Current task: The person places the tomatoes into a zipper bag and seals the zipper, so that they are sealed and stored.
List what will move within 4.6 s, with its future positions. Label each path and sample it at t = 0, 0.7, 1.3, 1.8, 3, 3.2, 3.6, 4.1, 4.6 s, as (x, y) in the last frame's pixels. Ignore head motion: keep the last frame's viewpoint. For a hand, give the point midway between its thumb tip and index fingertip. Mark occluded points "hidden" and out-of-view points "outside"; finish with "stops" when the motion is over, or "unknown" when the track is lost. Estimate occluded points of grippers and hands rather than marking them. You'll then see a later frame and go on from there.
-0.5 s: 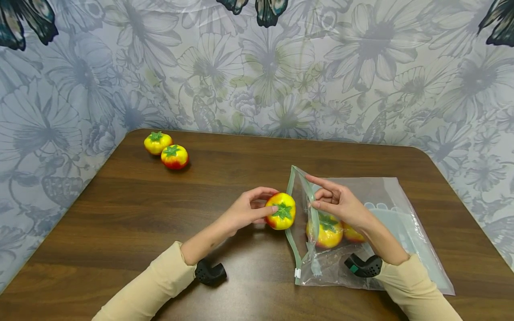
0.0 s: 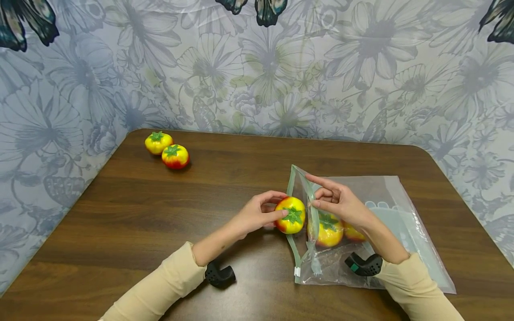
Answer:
yellow-red tomato: (290, 216) (293, 216) (296, 213) (297, 215) (308, 219) (309, 219) (314, 219) (320, 219) (323, 220)
left hand: (288, 206) (293, 206) (282, 204) (288, 213) (301, 216) (302, 216) (307, 214) (311, 216) (312, 218)

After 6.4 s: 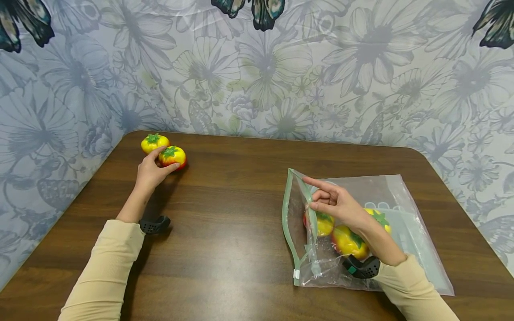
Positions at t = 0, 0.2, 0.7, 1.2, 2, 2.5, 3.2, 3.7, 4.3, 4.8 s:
yellow-red tomato: (172, 158) (178, 156) (200, 161) (201, 159) (205, 163) (217, 170) (239, 183) (255, 196) (277, 211) (290, 222)
left hand: (168, 155) (169, 156) (193, 151) (201, 156) (205, 160) (217, 168) (240, 183) (257, 197) (279, 212) (294, 224)

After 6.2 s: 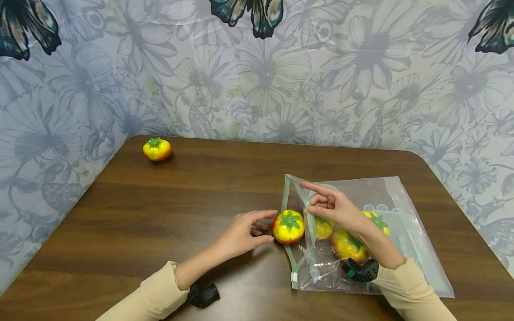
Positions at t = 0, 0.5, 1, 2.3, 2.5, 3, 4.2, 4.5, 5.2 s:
clear zipper bag: (364, 235) (365, 235) (364, 235) (363, 233) (363, 233) (364, 233) (377, 244) stops
yellow-red tomato: (288, 227) (298, 228) (315, 232) (329, 234) (333, 238) stops
left hand: (275, 228) (290, 228) (302, 231) (310, 232) (291, 216) (228, 176) (146, 151) stops
right hand: (306, 197) (307, 198) (306, 197) (305, 196) (305, 196) (305, 195) (313, 205) stops

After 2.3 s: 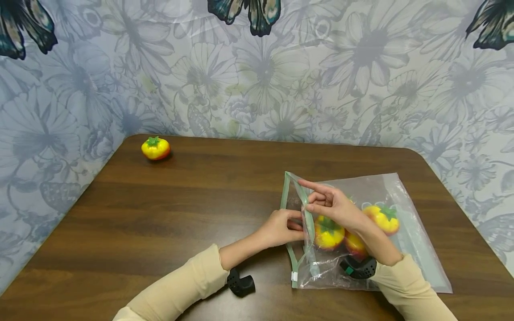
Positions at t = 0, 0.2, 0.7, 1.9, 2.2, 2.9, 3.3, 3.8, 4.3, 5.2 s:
clear zipper bag: (362, 232) (362, 232) (362, 231) (376, 242) stops
yellow-red tomato: (156, 149) (156, 149) (156, 149) (152, 156) (151, 157) (153, 155) (153, 155) (156, 156) (163, 156) (217, 161)
left hand: (310, 230) (291, 215) (227, 175) (145, 152) (143, 154) (144, 153) (144, 153) (146, 154) (155, 153) (210, 158)
right hand: (304, 195) (304, 195) (304, 194) (312, 204) stops

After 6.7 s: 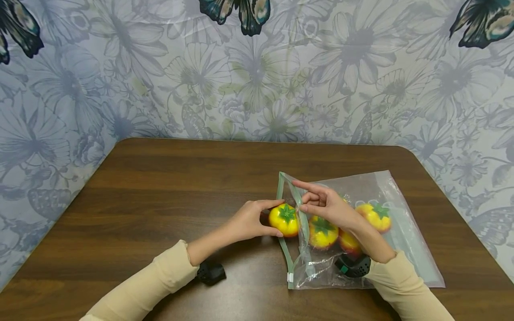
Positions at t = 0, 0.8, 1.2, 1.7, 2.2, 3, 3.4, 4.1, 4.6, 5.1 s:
yellow-red tomato: (284, 220) (289, 222) (289, 223) (290, 222) (296, 222) (308, 221) (312, 222) (311, 227) stops
left hand: (284, 218) (284, 220) (278, 221) (282, 219) (287, 220) (297, 218) (294, 216) (284, 174) (281, 179) (280, 179)
right hand: (298, 195) (297, 195) (297, 193) (297, 194) (295, 194) (295, 193) (294, 192) (293, 194) (292, 201) (291, 267)

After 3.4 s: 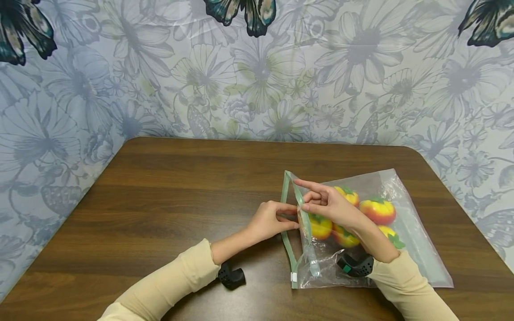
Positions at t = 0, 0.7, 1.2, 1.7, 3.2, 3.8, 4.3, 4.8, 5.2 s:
clear zipper bag: (361, 230) (361, 231) (360, 233) (359, 234) (345, 226) (324, 235) (279, 241) (264, 227) (264, 222)
yellow-red tomato: (345, 200) (345, 200) (345, 200) (345, 200) (335, 198) (324, 205) (294, 224) (280, 219) (289, 225)
yellow-red tomato: (346, 232) (346, 232) (346, 232) (346, 232) (341, 231) (314, 236) (262, 233) (247, 220) (249, 222)
yellow-red tomato: (317, 224) (315, 229) (315, 229) (315, 229) (309, 226) (287, 217) (256, 199) (259, 190) (260, 191)
left hand: (299, 217) (289, 175) (286, 180) (284, 180) (276, 283) (235, 254) (204, 184) (207, 155) (209, 150)
right hand: (299, 194) (298, 195) (297, 203) (295, 269) (297, 162) (308, 152) (312, 161) (315, 154) (315, 145)

